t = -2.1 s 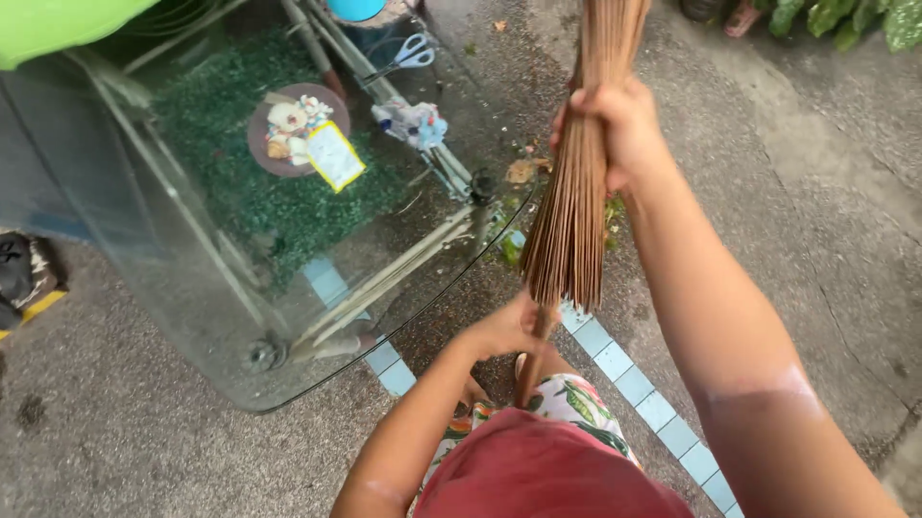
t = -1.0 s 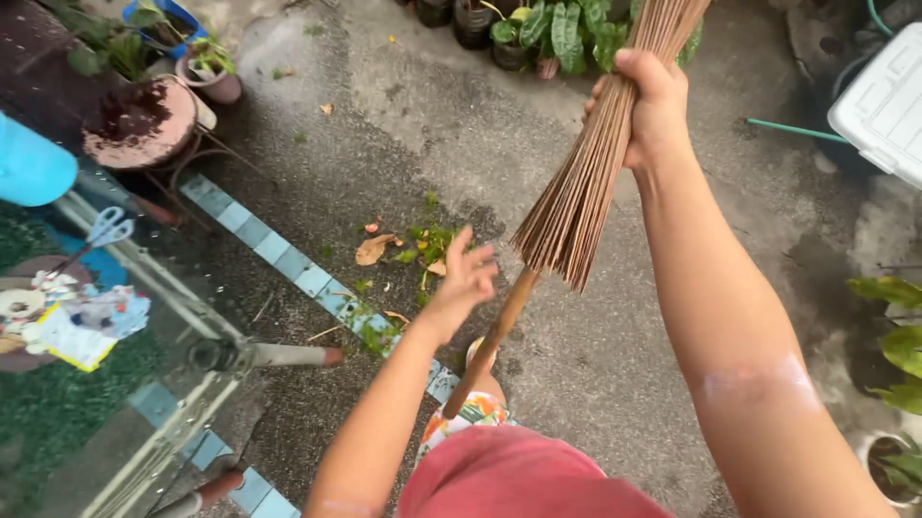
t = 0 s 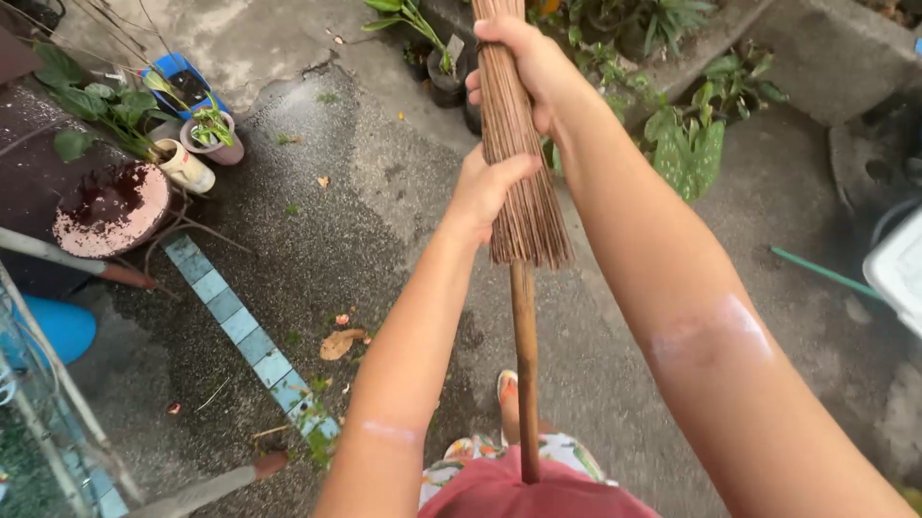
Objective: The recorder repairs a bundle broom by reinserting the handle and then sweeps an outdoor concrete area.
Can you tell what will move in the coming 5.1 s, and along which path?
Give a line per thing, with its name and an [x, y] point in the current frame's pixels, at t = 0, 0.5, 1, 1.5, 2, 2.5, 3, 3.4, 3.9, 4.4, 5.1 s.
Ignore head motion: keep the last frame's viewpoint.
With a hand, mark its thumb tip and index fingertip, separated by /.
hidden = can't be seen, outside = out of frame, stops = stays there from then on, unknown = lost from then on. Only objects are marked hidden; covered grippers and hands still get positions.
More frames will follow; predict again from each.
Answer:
stick broom with wooden handle: [498, 58] [479, 31] outside [244, 24] [226, 12] outside outside outside outside outside outside
left hand: [533, 167]/[529, 151] [521, 100]/[515, 87] [391, 14]/[369, 9] outside/[244, 16] [221, 39]/[227, 44] [216, 14]/[224, 17] [222, 11]/[228, 19] outside/[233, 9] outside outside outside
right hand: [484, 27]/[480, 48] [471, 13]/[461, 39] [436, 110]/[423, 98] [390, 68]/[366, 46] outside outside outside [304, 6]/outside outside outside outside

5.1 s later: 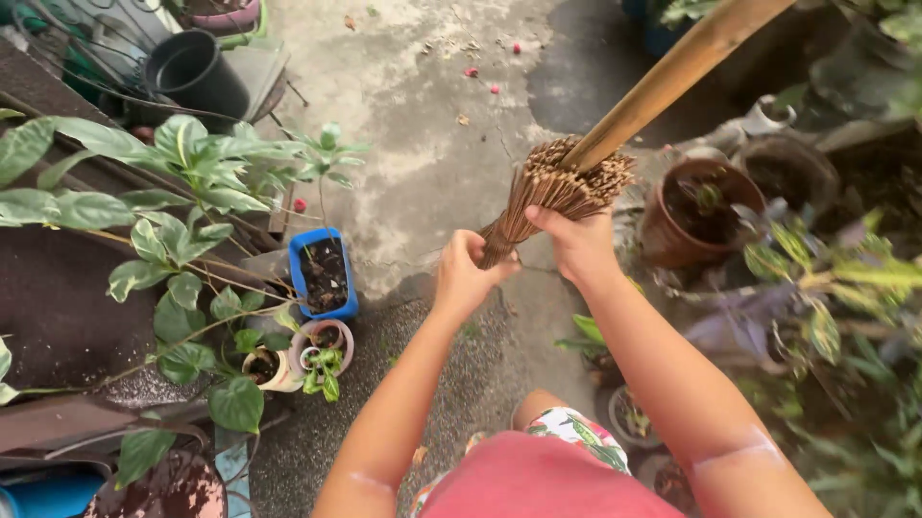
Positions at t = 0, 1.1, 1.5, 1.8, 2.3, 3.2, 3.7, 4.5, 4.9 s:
stick broom with wooden handle: [497, 240] outside outside outside outside outside outside outside outside
left hand: [518, 259]/[490, 248] outside outside outside outside outside outside outside outside
right hand: [531, 210]/[551, 170] outside outside outside outside outside outside outside outside

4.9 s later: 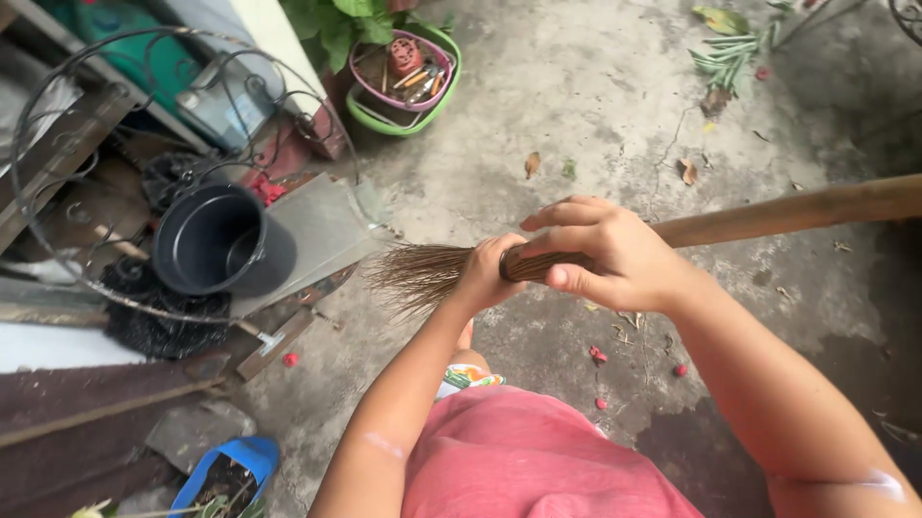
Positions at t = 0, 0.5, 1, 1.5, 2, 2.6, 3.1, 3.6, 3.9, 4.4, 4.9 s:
stick broom with wooden handle: [514, 263] [546, 171] [597, 58] outside outside outside outside [367, 91] [133, 189] [8, 98] [239, 10]
left hand: [526, 272]/[527, 246] [552, 190]/[553, 168] [586, 110]/[591, 76] outside outside outside [470, 141]/[430, 137] [323, 469]/[278, 475] outside outside outside
right hand: [545, 294]/[526, 259] [547, 167]/[563, 161] outside outside/[719, 11] outside outside outside [366, 94]/[332, 77] [121, 163]/[111, 167] [93, 65]/[84, 72] outside/[302, 5]

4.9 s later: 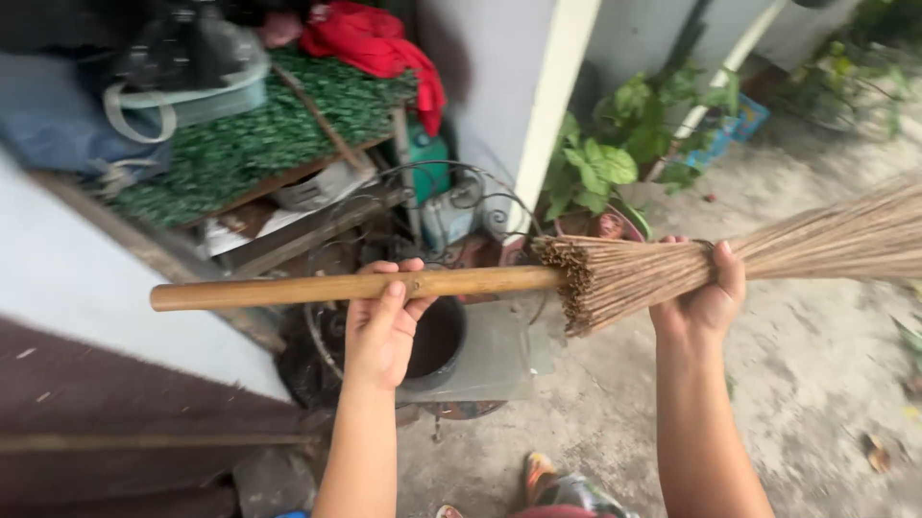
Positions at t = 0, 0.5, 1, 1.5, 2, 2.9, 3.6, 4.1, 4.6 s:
stick broom with wooden handle: [709, 262] [871, 132] [616, 253] hidden hidden hidden hidden outside outside
left hand: [395, 285]/[393, 266] [528, 242]/[525, 234] outside/[464, 510] outside unknown
right hand: [728, 247]/[694, 239] [871, 149]/[849, 135] [643, 266]/[611, 211] unknown

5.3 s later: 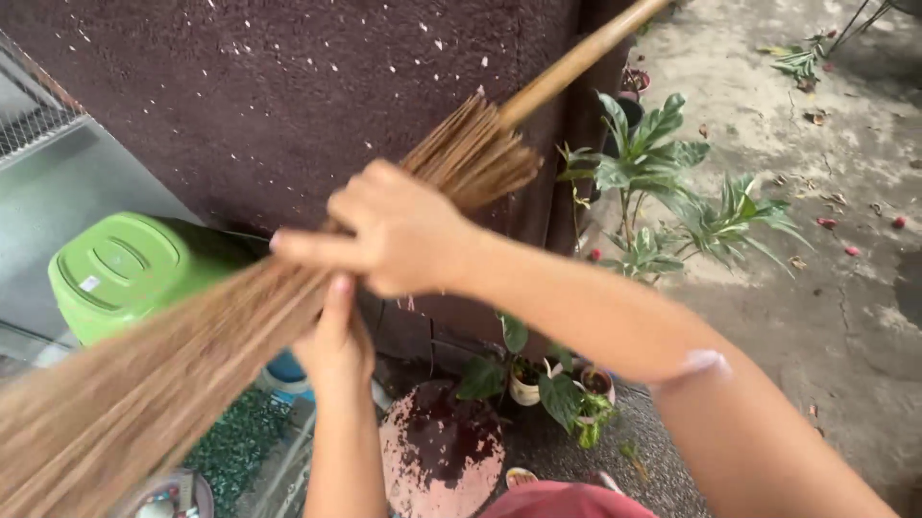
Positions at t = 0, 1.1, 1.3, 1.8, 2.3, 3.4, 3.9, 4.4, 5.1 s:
stick broom with wooden handle: [353, 237] [416, 219] [397, 241] [441, 227] [361, 274] [358, 287] [396, 277] [401, 241] [411, 242]
left hand: [342, 276]/[300, 242] [414, 224]/[361, 204] [407, 245]/[365, 224] [438, 237]/[358, 195] [346, 295]/[316, 268] [349, 326]/[295, 311] [404, 286]/[359, 271] [415, 270]/[346, 234] [418, 261]/[395, 249]
right hand: [338, 244]/[283, 248] [394, 224]/[379, 202] [404, 253]/[379, 226] [437, 240]/[394, 211] [348, 288]/[324, 251] [348, 277]/[323, 247] [409, 274]/[383, 265] [418, 243]/[380, 217] [411, 239]/[401, 224]

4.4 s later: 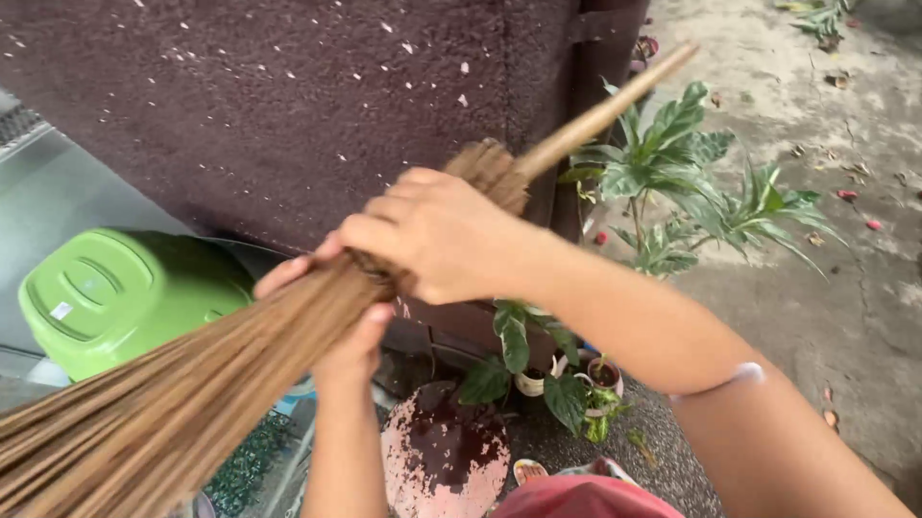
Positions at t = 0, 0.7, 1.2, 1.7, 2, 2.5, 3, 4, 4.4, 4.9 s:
stick broom with wooden handle: [367, 270] [382, 268] [401, 233] [322, 331] [400, 251] [371, 224] [230, 267] [280, 269] [295, 247] [338, 218]
left hand: [383, 306]/[304, 265] [392, 288]/[367, 272] [413, 261]/[354, 233] [308, 375]/[265, 316] [418, 276]/[354, 243] [380, 244]/[340, 206] [196, 276]/[200, 236] [260, 285]/[217, 253] [275, 236]/[252, 220] [324, 213]/[309, 189]
right hand: [389, 270]/[341, 245] [379, 268]/[365, 253] [413, 242]/[391, 211] [362, 305]/[324, 278] [413, 220]/[411, 206] [407, 189]/[387, 168] [437, 278]/[419, 270] [560, 142]/[567, 113] [560, 162]/[573, 111] [375, 211]/[352, 159]

